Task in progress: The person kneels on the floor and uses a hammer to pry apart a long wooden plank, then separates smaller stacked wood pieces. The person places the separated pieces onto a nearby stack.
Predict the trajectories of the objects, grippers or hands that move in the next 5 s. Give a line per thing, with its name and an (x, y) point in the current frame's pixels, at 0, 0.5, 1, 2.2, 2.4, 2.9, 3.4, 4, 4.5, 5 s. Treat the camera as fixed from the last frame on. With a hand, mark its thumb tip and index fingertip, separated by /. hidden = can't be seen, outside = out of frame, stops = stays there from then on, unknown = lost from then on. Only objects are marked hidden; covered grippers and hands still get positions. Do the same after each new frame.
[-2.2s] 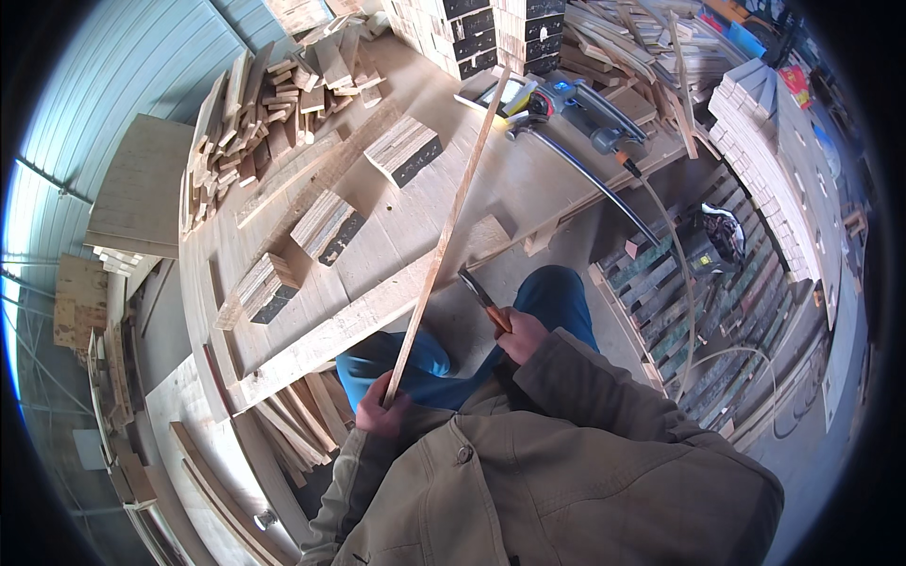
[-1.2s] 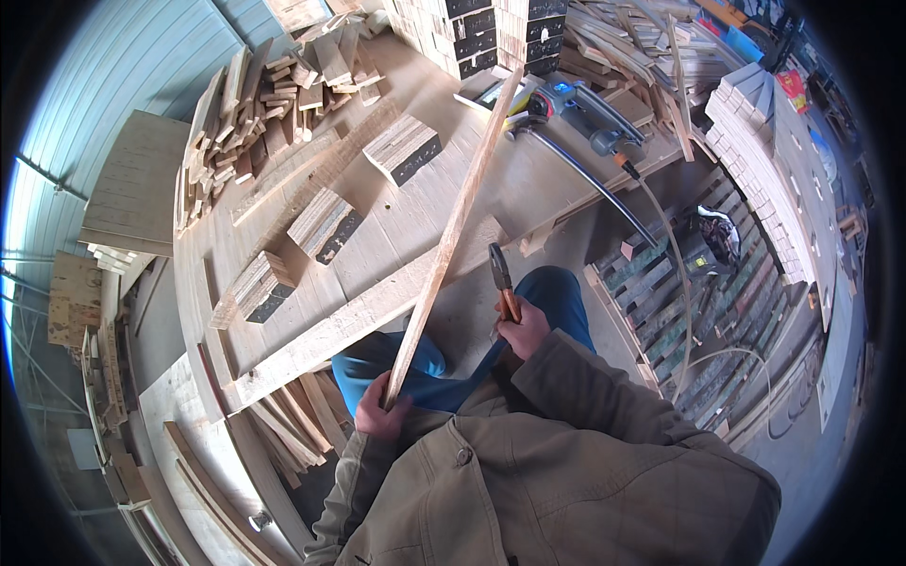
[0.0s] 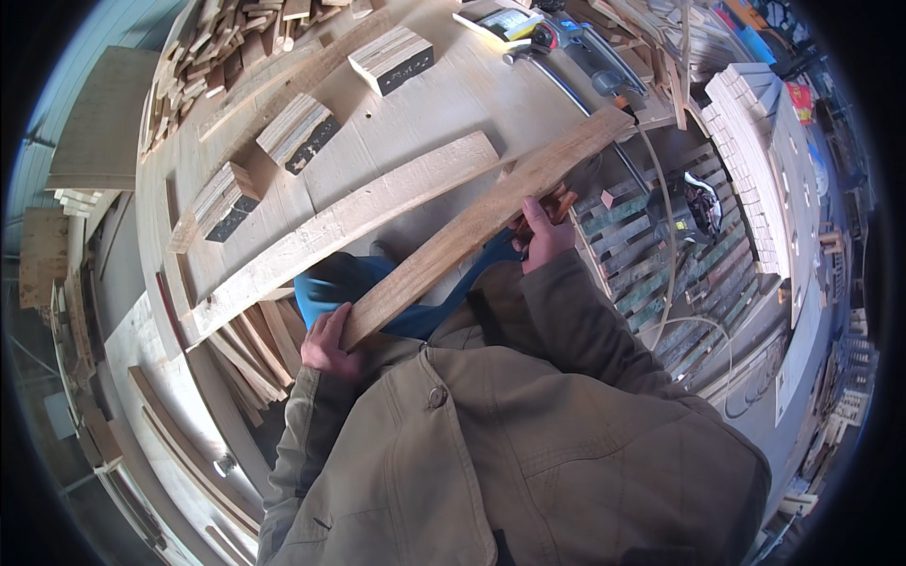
long thin wooden plank: (484, 218) (476, 215) (459, 210) (377, 275) (282, 232) (126, 378) (305, 272) (359, 237) (350, 232) (347, 237)
orange-handled pliers: (545, 212) (559, 199) (562, 197) (498, 203) (502, 210) (501, 214) (498, 216) (473, 223) (466, 223) (462, 224)
left hand: (363, 343)/(347, 304) (365, 338)/(336, 285) (375, 340)/(362, 316) (211, 319)/(222, 299) (161, 343)/(166, 325) (83, 385)/(90, 357) (282, 278)/(299, 277) (368, 295)/(350, 259) (343, 286)/(345, 284) (342, 312)/(337, 287)
right hand: (525, 200)/(529, 200) (536, 191)/(538, 191) (539, 186)/(538, 183) (475, 234)/(462, 224) (473, 244)/(474, 231) (474, 244)/(475, 232) (471, 247)/(473, 237) (460, 271)/(459, 249) (467, 281)/(453, 246) (471, 280)/(450, 243)

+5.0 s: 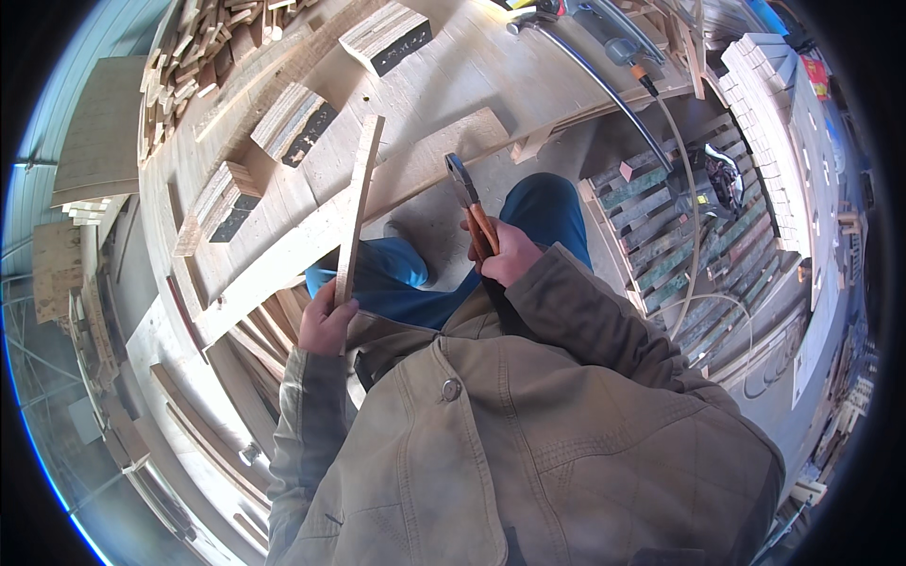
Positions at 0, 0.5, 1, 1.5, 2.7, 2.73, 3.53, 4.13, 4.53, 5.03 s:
long thin wooden plank: (354, 226) (355, 228) (375, 235) (382, 243) (381, 245) (381, 245) (390, 241) (403, 237) (407, 229) (394, 212)
orange-handled pliers: (473, 207) (463, 219) (471, 213) (470, 218) (473, 216) (473, 216) (482, 216) (488, 215) (484, 206) (449, 192)
left hand: (354, 304)/(348, 278) (356, 303)/(355, 295) (367, 314)/(356, 299) (368, 320)/(356, 301) (355, 327)/(347, 299) (355, 327)/(347, 300) (362, 324)/(353, 297) (371, 317)/(358, 289) (383, 312)/(369, 285) (385, 298)/(366, 272)
right hand: (485, 266)/(462, 227) (483, 268)/(458, 233) (497, 252)/(476, 218) (506, 251)/(483, 219) (505, 244)/(496, 223) (504, 244)/(495, 224) (491, 244)/(500, 234) (487, 242)/(499, 234) (478, 239)/(487, 233) (433, 232)/(440, 232)

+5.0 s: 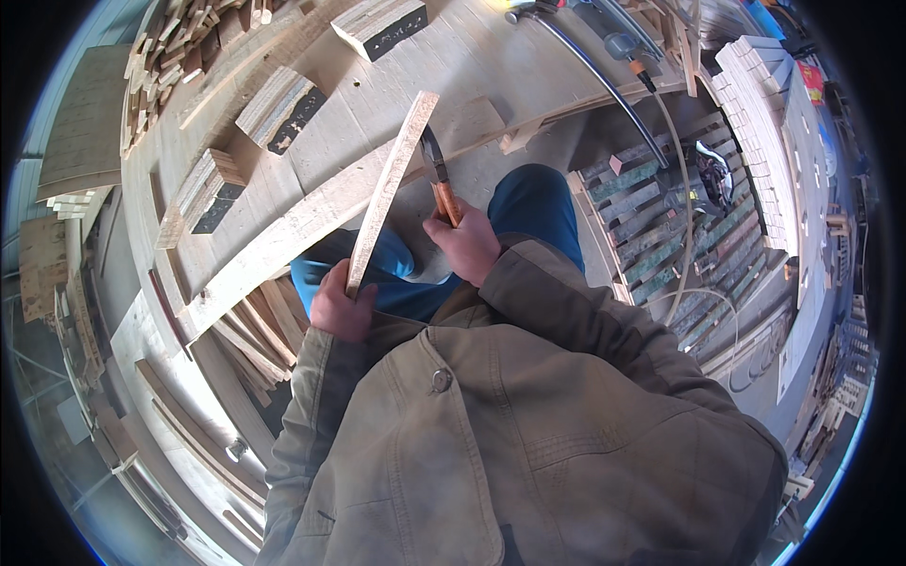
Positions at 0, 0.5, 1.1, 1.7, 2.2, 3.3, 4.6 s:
long thin wooden plank: (382, 201) (391, 197) (413, 210) (412, 210) (411, 205) (428, 195) (405, 199)
orange-handled pliers: (440, 181) (454, 176) (515, 184) (505, 187) (486, 186) (468, 202) (467, 184)
left hand: (372, 290)/(353, 263) (374, 286)/(361, 261) (378, 289)/(365, 268) (379, 294)/(366, 271) (379, 289)/(365, 269) (390, 286)/(368, 259) (378, 286)/(365, 266)
right hand: (424, 222)/(431, 223) (441, 220)/(447, 220) (527, 214)/(537, 196) (511, 215)/(520, 208) (481, 217)/(474, 216) (448, 207)/(435, 210) (455, 238)/(452, 221)

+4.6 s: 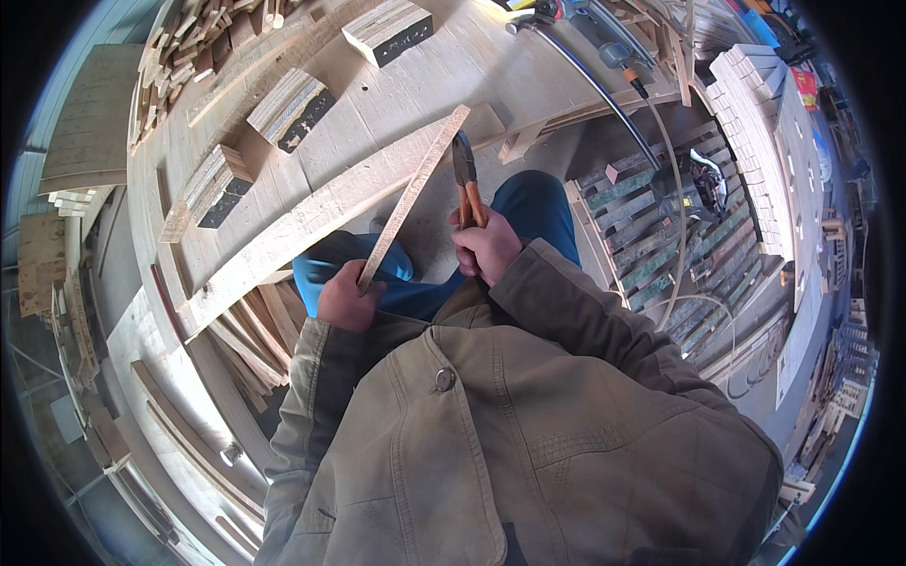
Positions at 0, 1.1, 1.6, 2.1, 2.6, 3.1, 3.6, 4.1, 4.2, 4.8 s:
long thin wooden plank: (408, 201) (424, 205) (427, 205) (427, 205) (434, 200) (434, 203) (434, 205) (430, 203) (429, 203) (425, 196)
left hand: (380, 285)/(367, 266) (388, 289)/(371, 267) (389, 289)/(370, 269) (390, 288)/(371, 269) (399, 289)/(380, 268) (401, 292)/(383, 276) (401, 293)/(383, 276) (397, 290)/(383, 269) stops
right hand: (456, 237)/(454, 222) (457, 230)/(447, 207) (460, 230)/(449, 212) (457, 233)/(451, 212) (451, 222)/(455, 202) (457, 227)/(461, 207) (465, 230)/(467, 210) (455, 223)/(460, 205) (454, 223)/(459, 205) (450, 216)/(456, 200)

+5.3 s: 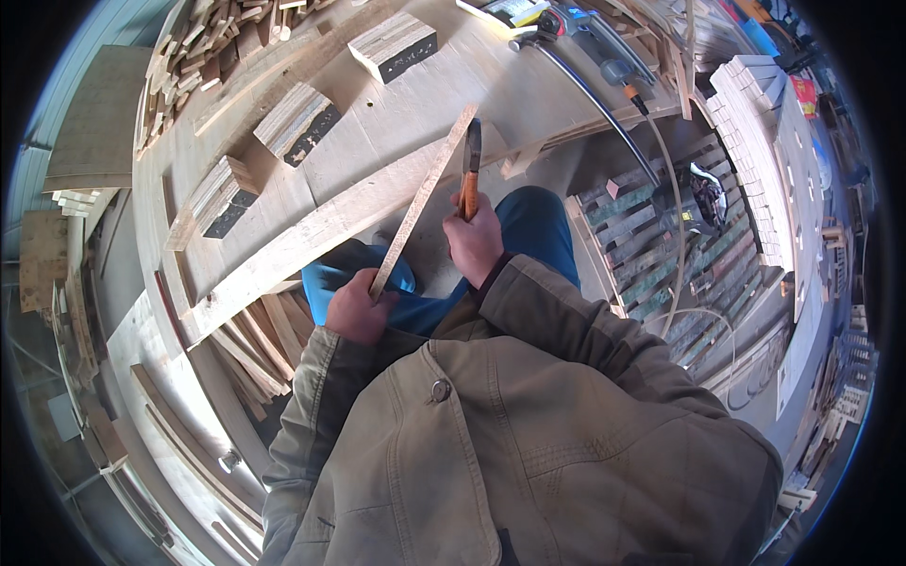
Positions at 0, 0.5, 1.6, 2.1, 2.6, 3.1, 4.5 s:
orange-handled pliers: (470, 173) (480, 178) (501, 191) (473, 229) (482, 219) (487, 215) (535, 110)
right hand: (447, 216)/(454, 201) (463, 224)/(468, 209) (496, 234)/(493, 218) (495, 260)/(487, 234) (509, 248)/(498, 223) (510, 245)/(498, 222) (542, 138)/(567, 114)

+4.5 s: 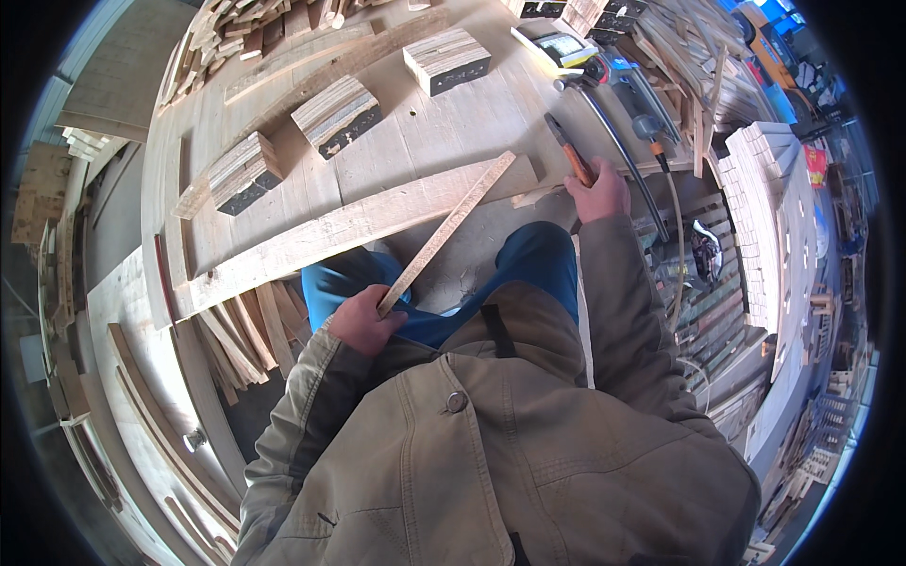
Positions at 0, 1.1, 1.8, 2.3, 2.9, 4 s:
long thin wooden plank: (443, 233) (449, 239) (452, 245) (414, 216) (437, 165) (427, 226)
left hand: (403, 318)/(392, 300) (406, 321)/(393, 302) (406, 323)/(395, 300) (386, 311)/(374, 287) (428, 255)/(413, 227) (318, 351)/(270, 317)
right hand: (568, 178)/(594, 159) (545, 202)/(560, 184) (556, 195)/(568, 184) (500, 230)/(494, 220) (385, 302)/(371, 254) (435, 238)/(431, 239)

